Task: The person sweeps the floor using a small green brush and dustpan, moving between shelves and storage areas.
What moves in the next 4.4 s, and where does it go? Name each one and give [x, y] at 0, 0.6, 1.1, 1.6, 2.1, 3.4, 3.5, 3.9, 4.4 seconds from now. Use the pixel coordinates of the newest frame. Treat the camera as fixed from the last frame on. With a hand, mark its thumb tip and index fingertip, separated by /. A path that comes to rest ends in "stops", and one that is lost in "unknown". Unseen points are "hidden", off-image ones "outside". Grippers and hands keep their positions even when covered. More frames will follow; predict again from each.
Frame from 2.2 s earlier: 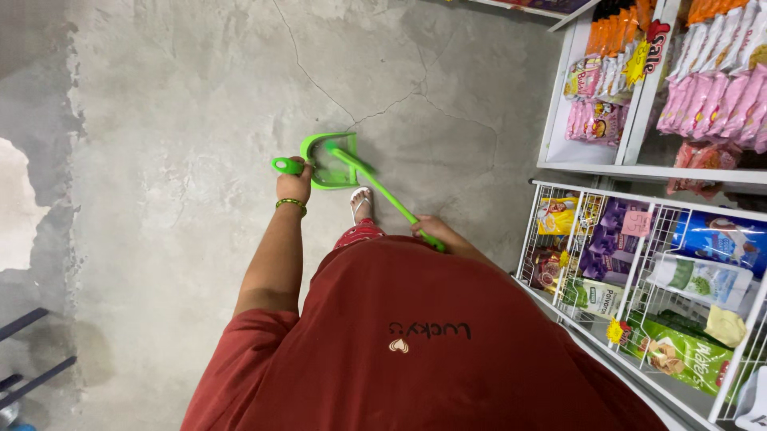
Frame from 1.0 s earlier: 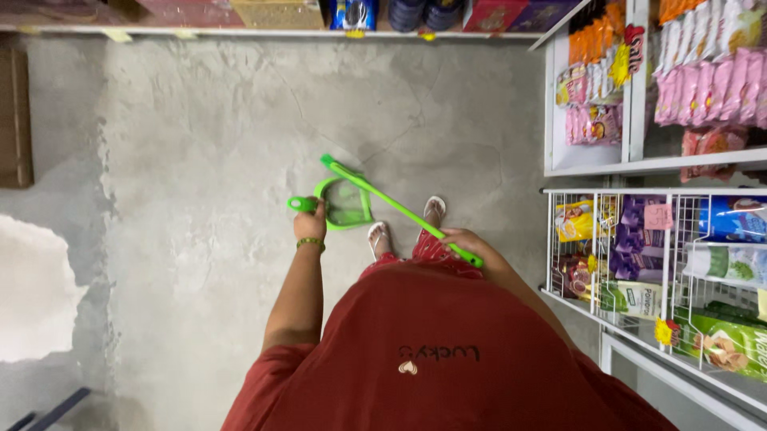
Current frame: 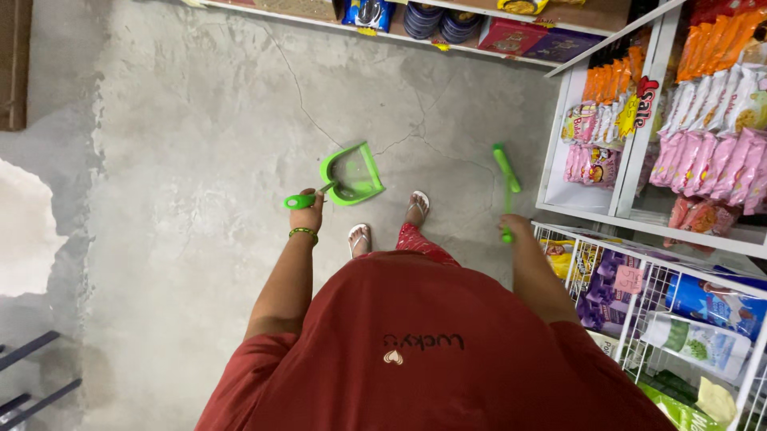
green long-handled dustpan: [352, 174] [350, 176] [347, 177] [347, 177] [346, 177] [373, 168] [383, 158] [444, 117] [476, 158]
small green broom: [507, 192] [419, 182] [447, 198] [434, 170] [431, 204] [409, 182] [422, 171] [509, 159] [470, 257]
left hand: [321, 193]/[313, 192] [330, 188]/[322, 187] [328, 196]/[319, 194] [327, 198]/[318, 195] [327, 196]/[319, 193] [356, 165]/[350, 163] [365, 156]/[357, 153] [405, 122]/[400, 115] [459, 131]/[460, 124]
right hand: [497, 212]/[497, 213] [467, 215]/[461, 205] [451, 228]/[451, 231] [474, 209]/[469, 199] [438, 230]/[438, 233] [456, 215]/[447, 204] [468, 214]/[458, 205] [493, 191]/[491, 194] [429, 270]/[432, 269]

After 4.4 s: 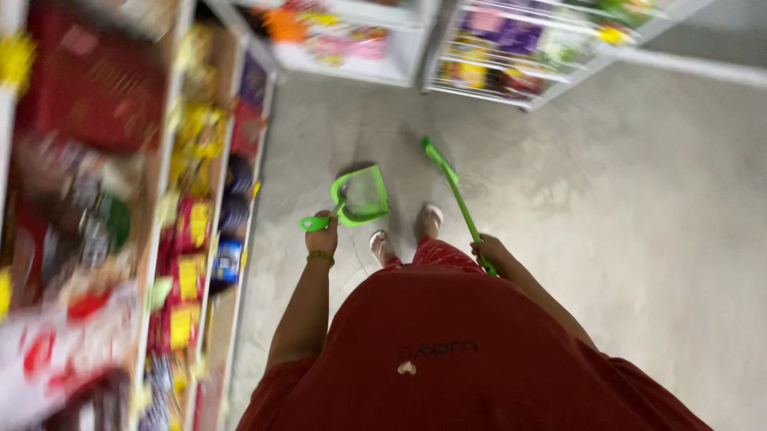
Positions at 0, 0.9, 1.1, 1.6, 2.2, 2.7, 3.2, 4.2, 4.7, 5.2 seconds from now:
green long-handled dustpan: [361, 195] [464, 208] [465, 210] [472, 217] [478, 230] [531, 244] [545, 250] [543, 251] [574, 274] [572, 273]
small green broom: [458, 198] [516, 276] [483, 251] [589, 311] [510, 272] [590, 338] [549, 370] [577, 385] [590, 421] [561, 304]
left hand: [336, 214]/[329, 211] [441, 209]/[431, 202] [443, 208]/[433, 202] [447, 207]/[439, 204] [461, 220]/[454, 216] [495, 221]/[491, 214] [524, 227]/[519, 216] [533, 221]/[523, 217] [561, 246]/[550, 238] [562, 252]/[551, 242]
right hand: [469, 242]/[468, 236] [505, 293]/[502, 292] [496, 289]/[489, 282] [577, 336]/[569, 334] [523, 311]/[514, 300] [580, 387]/[576, 375] [532, 371]/[526, 367] [552, 401]/[547, 396] [564, 416]/[561, 412] [555, 368]/[551, 354]

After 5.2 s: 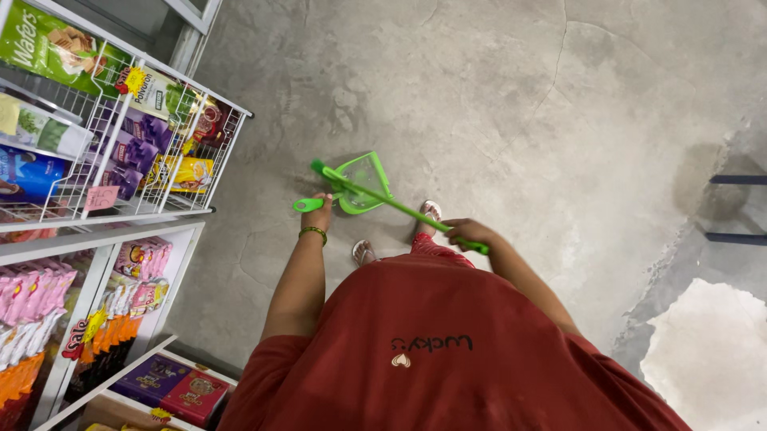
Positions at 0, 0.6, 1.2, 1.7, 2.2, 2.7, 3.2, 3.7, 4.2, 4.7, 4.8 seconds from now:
green long-handled dustpan: [361, 183] [362, 181] [374, 177] [397, 122] [386, 82] [363, 71] [358, 70] [359, 68] [357, 72] [367, 68] [372, 68]
small green broom: [389, 202] [496, 196] [444, 175] [554, 194] [469, 129] [539, 128] [392, 93] [516, 102] [383, 99] [515, 107] [541, 124]
left hand: [330, 195]/[324, 195] [329, 192]/[324, 193] [332, 180]/[328, 181] [342, 152]/[339, 154] [335, 88]/[331, 91] [329, 68]/[324, 73] [327, 61]/[322, 68] [326, 56]/[321, 63] [327, 60]/[322, 67] [335, 60]/[328, 64] [338, 59]/[331, 62]
right hand: [447, 234]/[440, 225] [485, 228]/[488, 232] [487, 216]/[483, 207] [511, 203]/[514, 204] [491, 158]/[493, 163] [515, 148]/[511, 150] [437, 130]/[432, 126] [504, 131]/[500, 135] [427, 136]/[425, 133] [508, 141]/[505, 144] [525, 151]/[517, 153]

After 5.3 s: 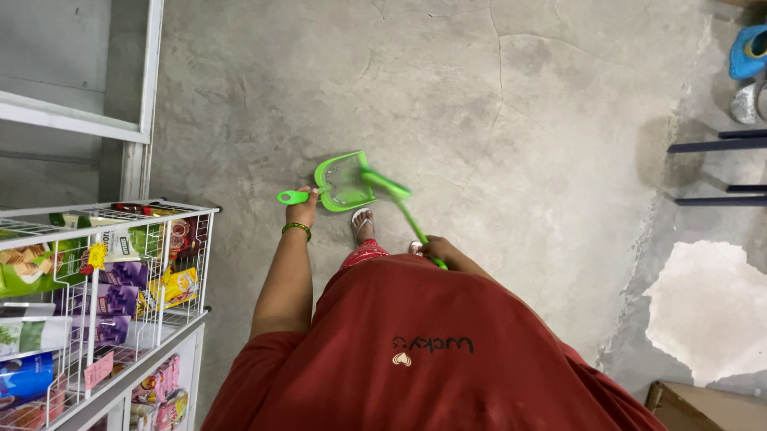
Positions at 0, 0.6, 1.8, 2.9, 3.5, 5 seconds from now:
green long-handled dustpan: [344, 182] [343, 182] [339, 162] [344, 147] stops
small green broom: [404, 211] [473, 193] [453, 153] [395, 146] [458, 137] [412, 117]
left hand: [317, 189]/[309, 187] [316, 186]/[310, 185] [302, 161]/[298, 164] [323, 160]/[317, 163] stops
right hand: [420, 247]/[418, 240] [478, 227]/[474, 226] [469, 178]/[466, 179] [450, 166]/[444, 160] [464, 174]/[459, 171] [462, 146]/[454, 140]

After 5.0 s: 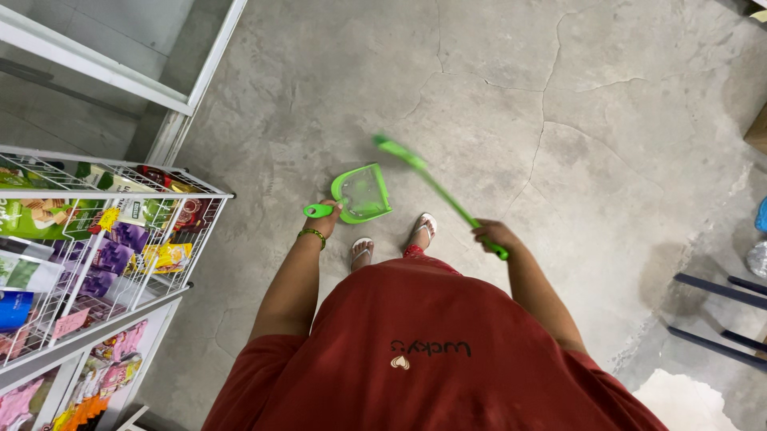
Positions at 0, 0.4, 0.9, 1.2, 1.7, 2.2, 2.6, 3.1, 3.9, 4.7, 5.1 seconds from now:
green long-handled dustpan: [361, 194] [360, 195] [360, 195] [360, 194] [359, 195] [362, 197] [358, 198] [363, 196] [369, 191] [380, 189] [384, 187]
small green broom: [436, 189] [472, 207] [414, 197] [495, 191] [387, 216] [503, 196] [416, 217] [417, 205] [473, 203] stops
left hand: [342, 205]/[336, 205] [343, 207]/[336, 204] [342, 207]/[335, 205] [342, 208]/[335, 206] [341, 205]/[334, 203] [325, 204]/[321, 205] [329, 207]/[324, 208] [328, 196]/[324, 201] [337, 195]/[332, 201] [353, 184]/[347, 189] [358, 181]/[352, 187]
right hand: [473, 232]/[468, 221] [464, 242]/[466, 243] [463, 238]/[458, 231] [491, 227]/[490, 226] [435, 248]/[429, 244] [501, 229]/[499, 229] [434, 259]/[431, 251] [447, 248]/[443, 240] [462, 239]/[462, 244] [505, 243]/[511, 229] [504, 227]/[504, 229]

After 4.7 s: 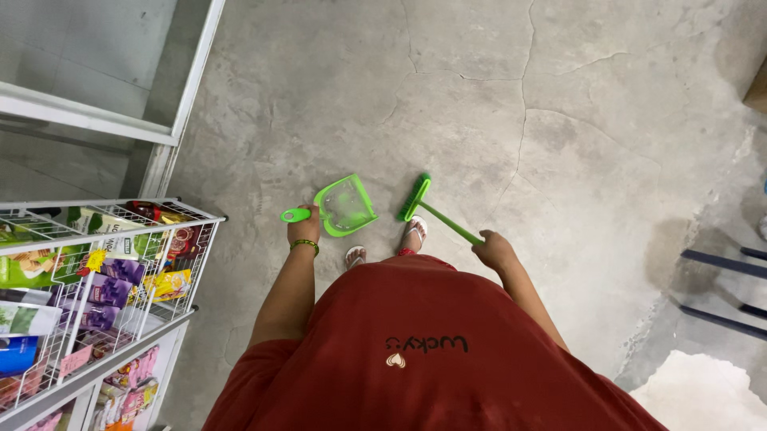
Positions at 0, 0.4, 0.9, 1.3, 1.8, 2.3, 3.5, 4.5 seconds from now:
green long-handled dustpan: [345, 206] [349, 204] [371, 176] [380, 120] [355, 112] [346, 110] [342, 108] [342, 97]
small green broom: [439, 215] [438, 210] [451, 203] [505, 194] [480, 218] [391, 148] [446, 158] [413, 117]
left hand: [316, 204]/[314, 210] [321, 201]/[318, 207] [317, 175]/[313, 177] [313, 129]/[310, 132] [314, 96]/[310, 98] [324, 100]/[322, 103] [323, 101]/[318, 105] [311, 76]/[308, 82]
right hand: [475, 247]/[482, 232] [474, 231]/[476, 232] [501, 245]/[499, 237] [525, 257]/[529, 247] [468, 238]/[468, 242] [426, 199]/[424, 191] [458, 206]/[460, 200] [440, 168]/[441, 165]

